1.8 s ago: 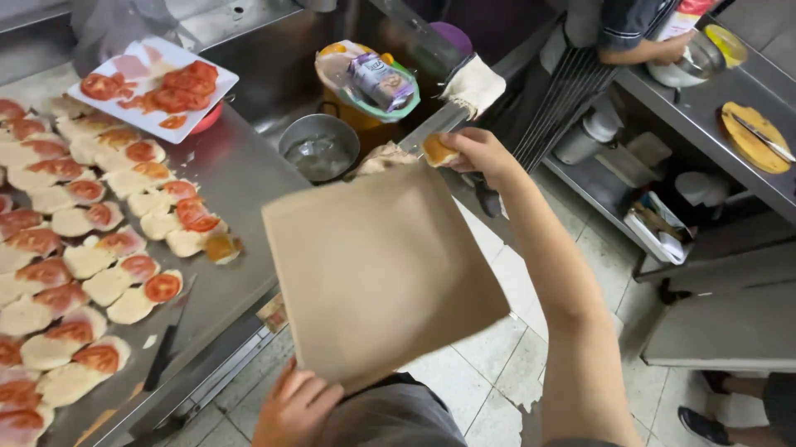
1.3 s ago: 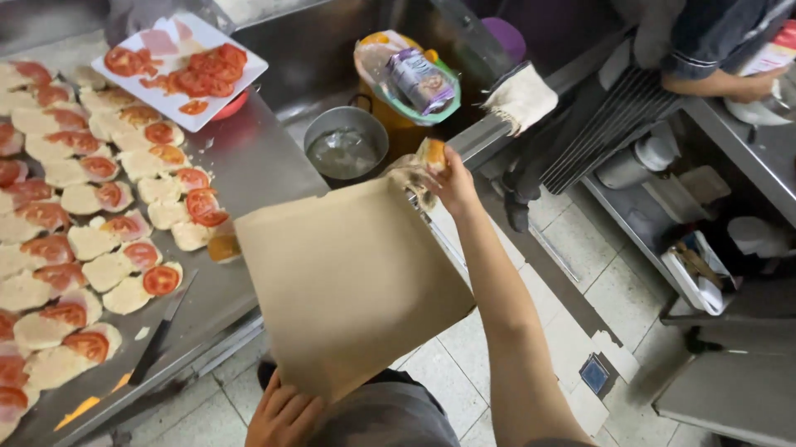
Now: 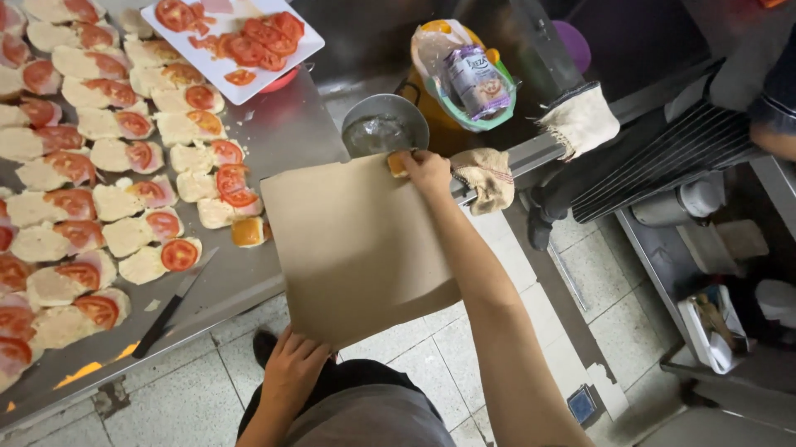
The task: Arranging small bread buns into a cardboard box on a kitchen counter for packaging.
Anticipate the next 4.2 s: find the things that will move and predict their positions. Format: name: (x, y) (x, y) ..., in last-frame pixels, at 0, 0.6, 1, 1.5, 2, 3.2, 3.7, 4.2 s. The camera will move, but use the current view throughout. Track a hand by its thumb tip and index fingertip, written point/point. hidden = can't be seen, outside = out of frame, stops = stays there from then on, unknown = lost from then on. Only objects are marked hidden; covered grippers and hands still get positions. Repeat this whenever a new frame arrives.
small filled bread bun: (249, 232) (249, 232) (249, 232) (242, 238) (242, 241) (389, 182) stops
left hand: (324, 346)/(325, 355) (330, 349)/(328, 357) (324, 357)/(328, 359) (307, 383)/(315, 348) (285, 363)/(307, 329) (291, 350)/(295, 324) (207, 232)/(172, 208) (197, 234)/(181, 218)
right hand: (403, 154)/(407, 165) (401, 166)/(416, 142) (267, 245)/(264, 210) (241, 256)/(238, 224) (219, 257)/(242, 217) (369, 197)/(394, 182) (237, 220)/(227, 200) (231, 224)/(229, 209)

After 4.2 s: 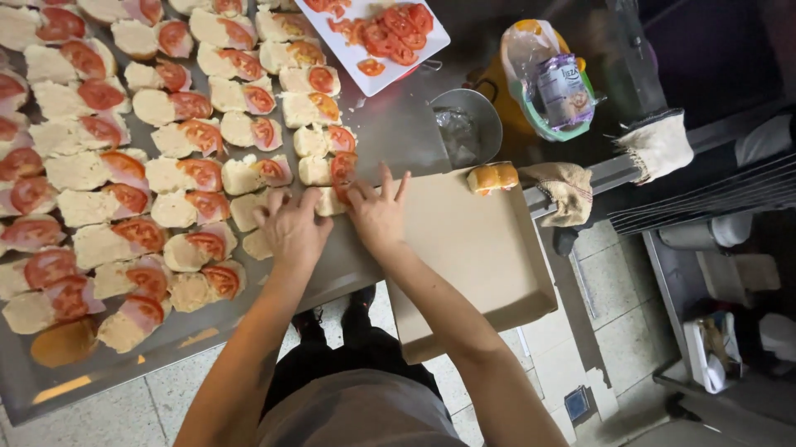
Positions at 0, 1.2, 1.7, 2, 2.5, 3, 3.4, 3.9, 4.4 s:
shallow cardboard box: (463, 258) (463, 258) (463, 258) (463, 258) (455, 248) (438, 274) (440, 274) (432, 272) (432, 272)
small filled bread bun: (331, 200) (431, 202) (467, 173) (476, 174) (470, 173) (442, 192) stops
small filled bread bun: (327, 170) (327, 170) (327, 170) (327, 170) (327, 170) (327, 170) (327, 170) (330, 165) (344, 161)
left hand: (322, 215)/(316, 200) (456, 214)/(429, 190) (483, 184)/(474, 166) (486, 173)/(483, 163) (475, 188)/(469, 164) (450, 208)/(441, 187) (414, 196)/(398, 161) (302, 179)/(304, 161) (345, 167)/(325, 157)
right hand: (347, 208)/(351, 195) (466, 224)/(489, 209) (565, 190)/(586, 193) (569, 193)/(582, 197) (526, 208)/(539, 200) (517, 225)/(515, 217) (510, 208)/(520, 198) (362, 161)/(356, 157) (364, 166)/(352, 156)

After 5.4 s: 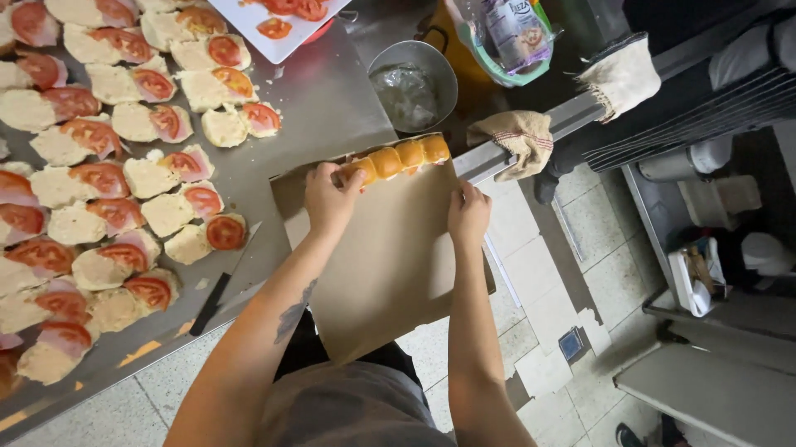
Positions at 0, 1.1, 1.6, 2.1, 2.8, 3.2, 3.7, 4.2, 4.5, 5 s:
shallow cardboard box: (383, 248) (381, 252) (381, 252) (381, 252) (376, 248) (367, 249) stops
small filled bread bun: (241, 123) (248, 123) (262, 136) (329, 188) (323, 183) stops
small filled bread bun: (216, 87) (216, 87) (216, 87) (216, 87) (216, 87) (216, 87) (216, 87) (235, 87) (235, 87) (248, 100)
left hand: (364, 174)/(340, 174) (235, 130)/(217, 109) (262, 144)/(236, 132) (336, 207)/(305, 171) (324, 184)/(309, 168) (318, 180)/(306, 164) (198, 99)/(186, 94) (219, 80)/(226, 62) (237, 82)/(210, 86) (254, 114)/(218, 99)
right hand: (453, 192)/(458, 182) (280, 116)/(271, 112) (284, 149)/(281, 139) (375, 137)/(373, 127) (459, 133)/(462, 131) (437, 144)/(436, 141) (452, 144)/(457, 134) (455, 151)/(458, 142) (461, 166)/(467, 155) (464, 183)/(467, 173)

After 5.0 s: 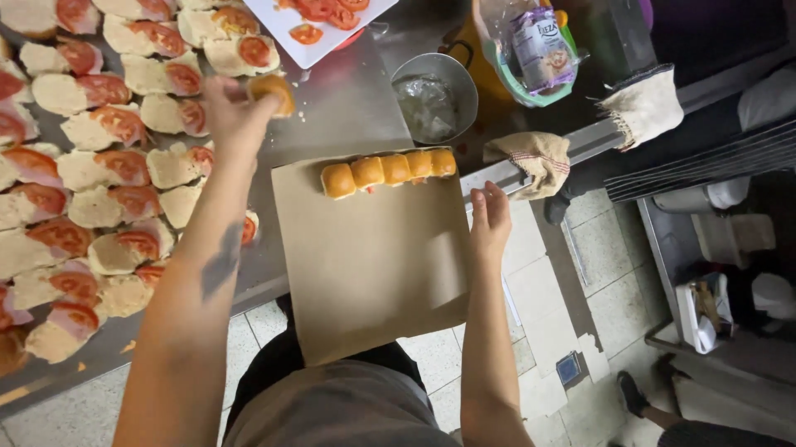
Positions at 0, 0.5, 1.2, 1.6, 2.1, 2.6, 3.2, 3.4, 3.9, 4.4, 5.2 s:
shallow cardboard box: (377, 252) (378, 253) (376, 249) (373, 251) (371, 249) (358, 251) (361, 252) (362, 253) (370, 254) stops
small filled bread bun: (271, 96) (306, 183) (301, 176) (312, 174) stops
small filled bread bun: (243, 55) (243, 55) (243, 55) (243, 55) (243, 55) (231, 56) (212, 52) (231, 106) (274, 174) (292, 179) (301, 180)
left hand: (277, 110)/(242, 93) (308, 188)/(288, 175) (302, 199)/(277, 178) (307, 203)/(281, 178) (303, 210)/(279, 175) (283, 219)/(263, 168) (298, 219)/(267, 168) (308, 219)/(278, 172) (311, 233)/(288, 198) (283, 202)/(275, 156) (289, 203)/(296, 153)
right hand: (480, 195)/(484, 185) (473, 185)/(477, 174) (304, 230)/(298, 208) (421, 195)/(424, 190) (230, 97)/(258, 69) (191, 64)/(241, 50) (186, 63)/(209, 50) (215, 111)/(246, 97) (269, 177)/(297, 170) (294, 198)/(291, 182) (301, 200)/(300, 155)

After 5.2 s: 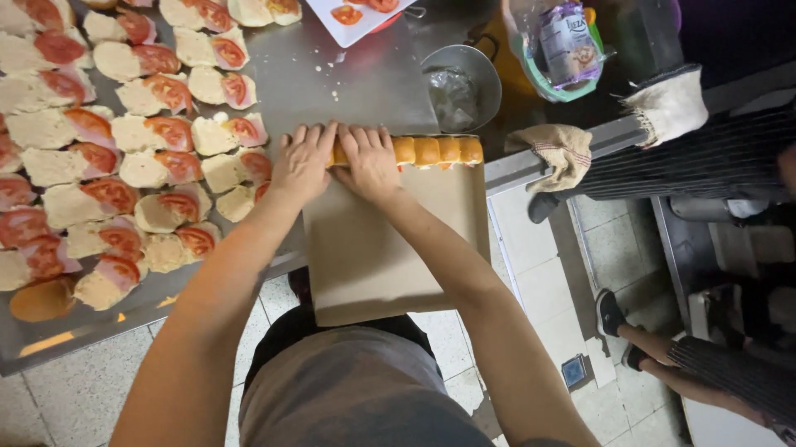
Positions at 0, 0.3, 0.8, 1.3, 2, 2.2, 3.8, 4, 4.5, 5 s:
shallow cardboard box: (394, 227) (392, 228) (406, 221) (413, 226) (405, 226) (402, 213) (381, 167) stops
small filled bread bun: (336, 151) hidden hidden hidden hidden hidden (291, 102) stops
small filled bread bun: (241, 201) (241, 201) (241, 201) (241, 201) (241, 201) (241, 201) (241, 201) (241, 201) (255, 209) (297, 163)
beige cloth with red stripes: (555, 154) (555, 154) (552, 147) (365, 84) (406, 92) (519, 69) (557, 170) stops
left hand: (323, 172)/(334, 123) (326, 166)/(328, 132) (335, 156)/(333, 130) (340, 170)/(340, 148) (329, 173)/(330, 144) (327, 143)/(330, 125) (239, 211)/(200, 185) (236, 253)/(203, 222) (237, 227)/(236, 210) (274, 204)/(245, 168)
right hand: (335, 171)/(339, 126) (431, 163)/(465, 129) (571, 140)/(577, 125) (335, 104)/(318, 93) (413, 72)/(413, 77) (546, 80)/(560, 66) (386, 134)/(378, 129) (293, 206)/(283, 195) (268, 201)/(274, 188) (289, 163)/(311, 145)

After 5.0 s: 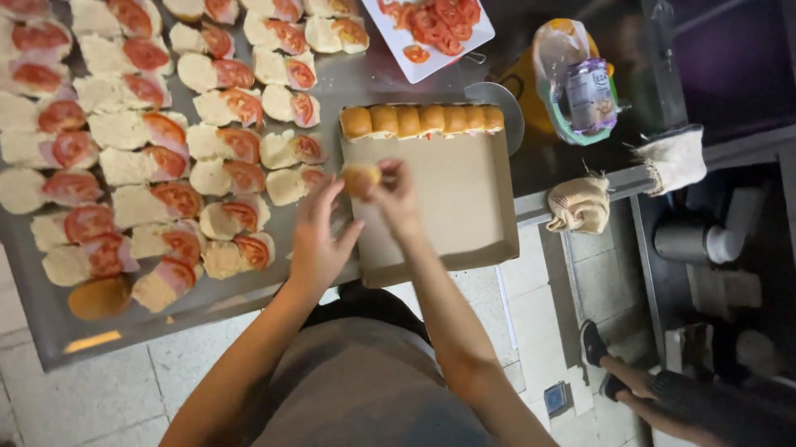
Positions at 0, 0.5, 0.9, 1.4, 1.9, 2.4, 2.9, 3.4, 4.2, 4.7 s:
small filled bread bun: (361, 180) (356, 156) (359, 168) (358, 155) stops
small filled bread bun: (296, 184) (296, 184) (296, 184) (296, 184) (311, 183) (371, 171) (389, 149) stops
small filled bread bun: (294, 149) (294, 149) (294, 149) (294, 149) (294, 149) (294, 149) (294, 149) (300, 149) (337, 153) (412, 153)
left hand: (356, 219)/(339, 185) (361, 230)/(351, 194) (295, 215)/(275, 188) (276, 218)/(259, 193) (300, 198)/(305, 179) (369, 196)/(349, 170) (355, 206)/(348, 169) (276, 163)/(275, 139) (347, 157)/(325, 142) (364, 188)/(353, 146)
right hand: (361, 181)/(378, 166) (362, 149)/(379, 147) (365, 158)/(375, 159) (367, 157)/(370, 161) (326, 189)/(329, 181) (377, 180)/(390, 168) (401, 155)/(409, 153) (327, 172)/(319, 154) (357, 166)/(371, 156) (427, 153)/(429, 157)

